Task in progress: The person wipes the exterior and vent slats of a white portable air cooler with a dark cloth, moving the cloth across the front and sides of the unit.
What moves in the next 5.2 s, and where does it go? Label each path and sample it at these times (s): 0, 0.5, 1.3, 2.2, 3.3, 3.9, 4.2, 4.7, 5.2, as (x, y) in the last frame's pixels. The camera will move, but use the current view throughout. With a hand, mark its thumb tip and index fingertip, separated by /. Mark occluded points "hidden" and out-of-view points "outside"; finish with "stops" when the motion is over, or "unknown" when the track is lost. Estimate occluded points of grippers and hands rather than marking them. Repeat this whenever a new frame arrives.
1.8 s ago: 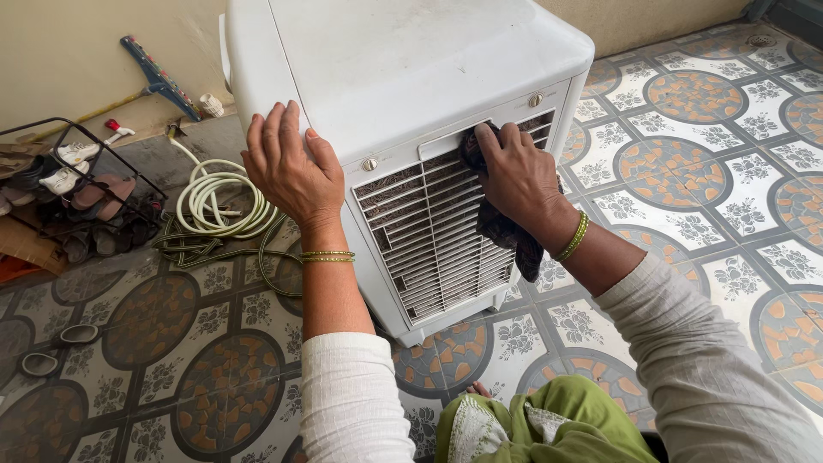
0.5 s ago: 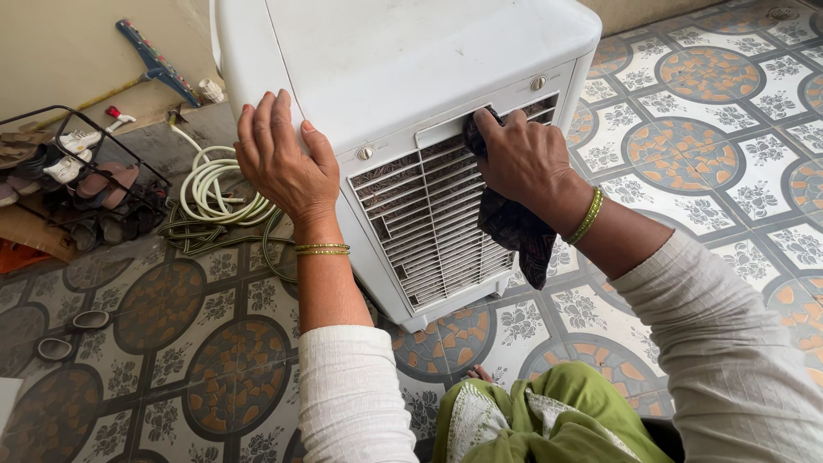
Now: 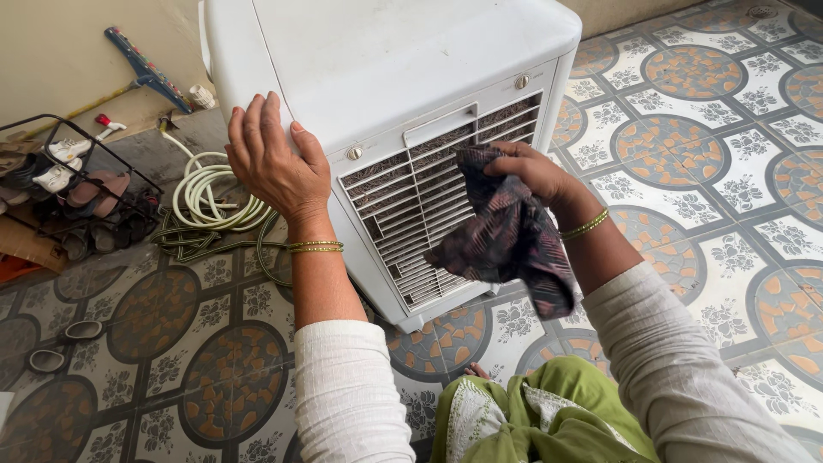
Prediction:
dark patterned cloth: (504, 231) (550, 165) (508, 206) (417, 234) (458, 219) (435, 207) (482, 186) (473, 171) (482, 154)
right hand: (489, 169)/(471, 164) (479, 163)/(471, 114) (494, 128)/(491, 125) (418, 174)/(412, 136) (437, 169)/(410, 145) (408, 158)/(392, 142) (474, 121)/(474, 104) (396, 138)/(392, 114) (501, 86)/(499, 58)

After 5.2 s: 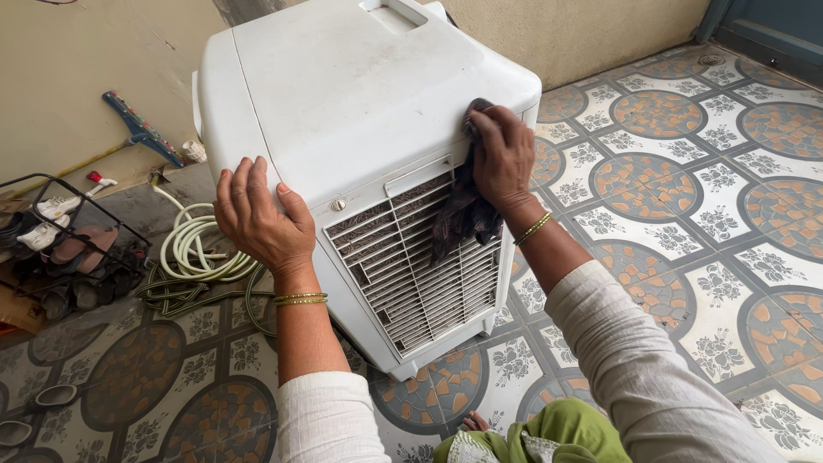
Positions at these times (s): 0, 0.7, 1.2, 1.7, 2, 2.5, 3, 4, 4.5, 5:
dark patterned cloth: (465, 199) (520, 295) (509, 204) (474, 237) (520, 200) (472, 244) (504, 224) (498, 325) (512, 386) (499, 381)
left hand: (276, 184)/(265, 160) (279, 185)/(267, 161) (276, 186)/(264, 162) (277, 186)/(263, 162) (276, 187)/(264, 162) (271, 186)/(259, 161) (273, 185)/(261, 161) (419, 353)/(406, 333) (494, 382)/(482, 362) (444, 378)/(439, 361)
right hand: (478, 137)/(474, 113) (525, 268)/(511, 249) (513, 161)/(517, 138) (475, 184)/(468, 163) (530, 159)/(525, 143) (468, 197)/(463, 171) (515, 189)/(514, 158) (523, 308)/(513, 288) (531, 342)/(510, 319) (528, 359)/(513, 353)

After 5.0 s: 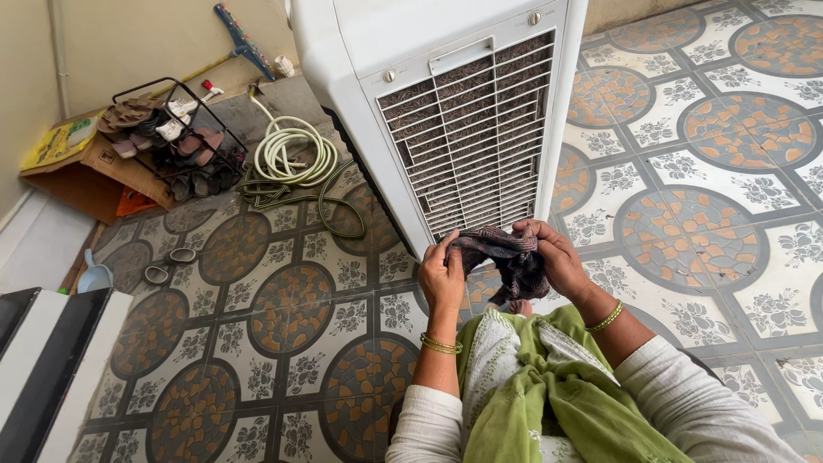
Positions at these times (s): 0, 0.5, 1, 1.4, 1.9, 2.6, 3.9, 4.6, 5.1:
dark patterned cloth: (504, 257) (437, 239) (444, 242) (441, 242) (360, 170) (332, 107) (288, 75) (383, 203) (297, 67)
left hand: (456, 246)/(455, 233) (398, 241)/(411, 224) (402, 246)/(423, 223) (422, 234)/(428, 223) (344, 156)/(329, 143) (311, 26)/(291, 26) (347, 51)/(323, 31) (411, 208)/(397, 198) (354, 31)/(333, 20)
right hand: (535, 245)/(522, 236) (480, 254)/(473, 236) (456, 228)/(450, 224) (442, 229)/(447, 212) (426, 62)/(428, 26) (406, 23)/outside stops

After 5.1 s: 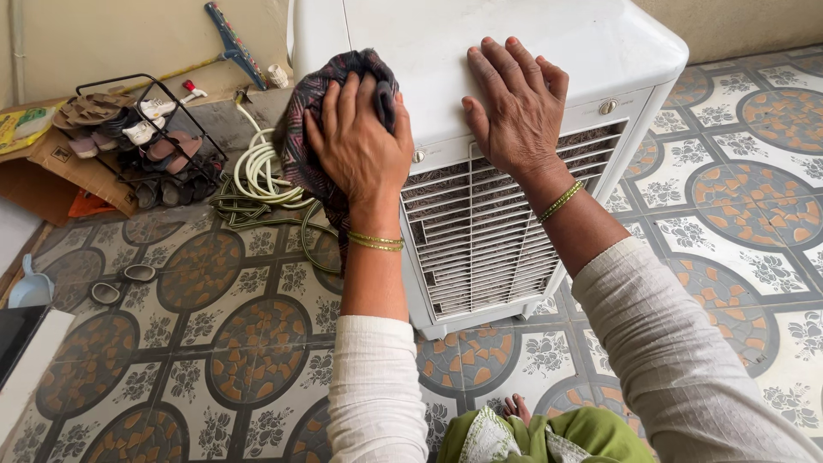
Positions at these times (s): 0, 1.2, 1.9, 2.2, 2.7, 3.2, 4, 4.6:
dark patterned cloth: (321, 129) (399, 233) (401, 269) (351, 191) (393, 260) (415, 290) (390, 244) (408, 279)
left hand: (398, 96)/(372, 77) (358, 198)/(343, 185) (401, 253)/(377, 251) (386, 172)/(345, 153) (406, 247)/(397, 238) (376, 244)/(368, 241) (394, 227)/(380, 220) (424, 281)/(410, 266)
right hand: (469, 96)/(476, 50) (488, 96)/(481, 50) (484, 96)/(477, 50) (486, 93)/(481, 48) (486, 93)/(479, 49) (489, 95)/(478, 48) (485, 96)/(476, 49) (481, 95)/(474, 51)

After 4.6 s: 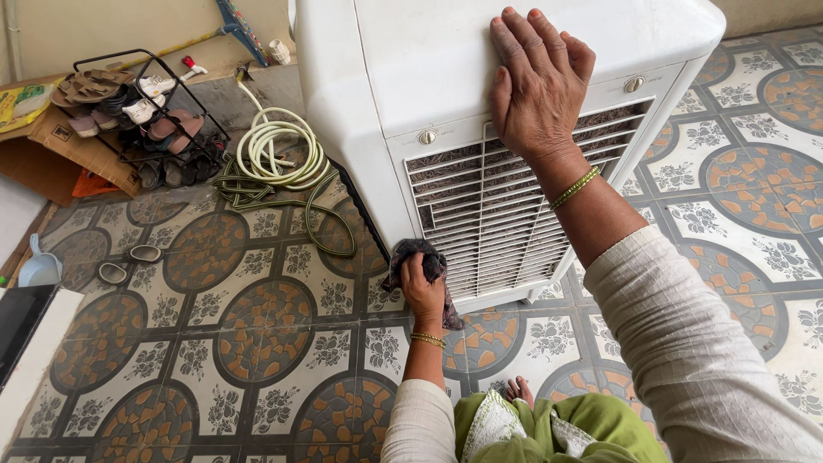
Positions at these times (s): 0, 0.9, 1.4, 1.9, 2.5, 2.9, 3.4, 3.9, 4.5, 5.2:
dark patterned cloth: (419, 264) (456, 297) (461, 260) (443, 274) (477, 314) (463, 307) (424, 241) (469, 267) (496, 268) (497, 299)
left hand: (435, 267)/(422, 251) (448, 249)/(431, 226) (448, 231)/(432, 213) (459, 260)/(432, 224) (434, 278)/(446, 267) (429, 280)/(440, 265) (449, 242)/(426, 205) (471, 232)/(436, 201) (485, 223)/(477, 197) (473, 262)/(493, 245)
right hand: (505, 70)/(499, 19) (509, 72)/(501, 16) (508, 71)/(502, 24) (510, 72)/(506, 24) (513, 71)/(509, 21) (512, 73)/(509, 22) (509, 75)/(503, 21) (501, 72)/(499, 21) (503, 77)/(499, 24) (515, 155)/(512, 104)

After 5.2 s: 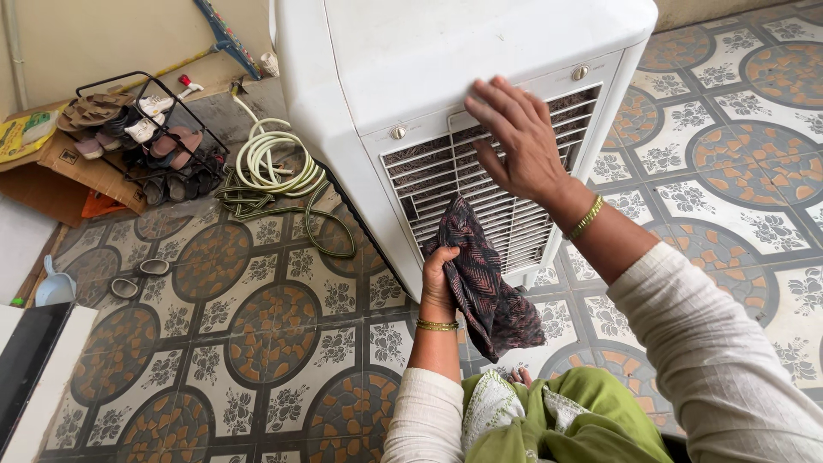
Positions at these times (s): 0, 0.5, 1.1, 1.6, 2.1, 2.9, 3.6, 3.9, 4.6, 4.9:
dark patterned cloth: (478, 280) (502, 285) (527, 298) (507, 258) (544, 235) (506, 266) (530, 272) (592, 215) (528, 223) (517, 217)
left hand: (454, 248)/(472, 231) (480, 246)/(499, 235) (507, 244)/(514, 224) (477, 224)/(472, 222) (486, 257)/(486, 254) (482, 229)/(491, 227) (496, 211)/(487, 210) (384, 112)/(369, 97) (344, 87)/(331, 71) (342, 91)/(332, 71)
right hand: (478, 144)/(470, 98) (553, 326)/(565, 266) (507, 257)/(503, 210) (530, 230)/(529, 227) (584, 153)/(576, 151) (538, 202)/(534, 189) (507, 235)/(502, 202) (577, 139)/(578, 109) (523, 150)/(545, 116) (541, 128)/(532, 119)

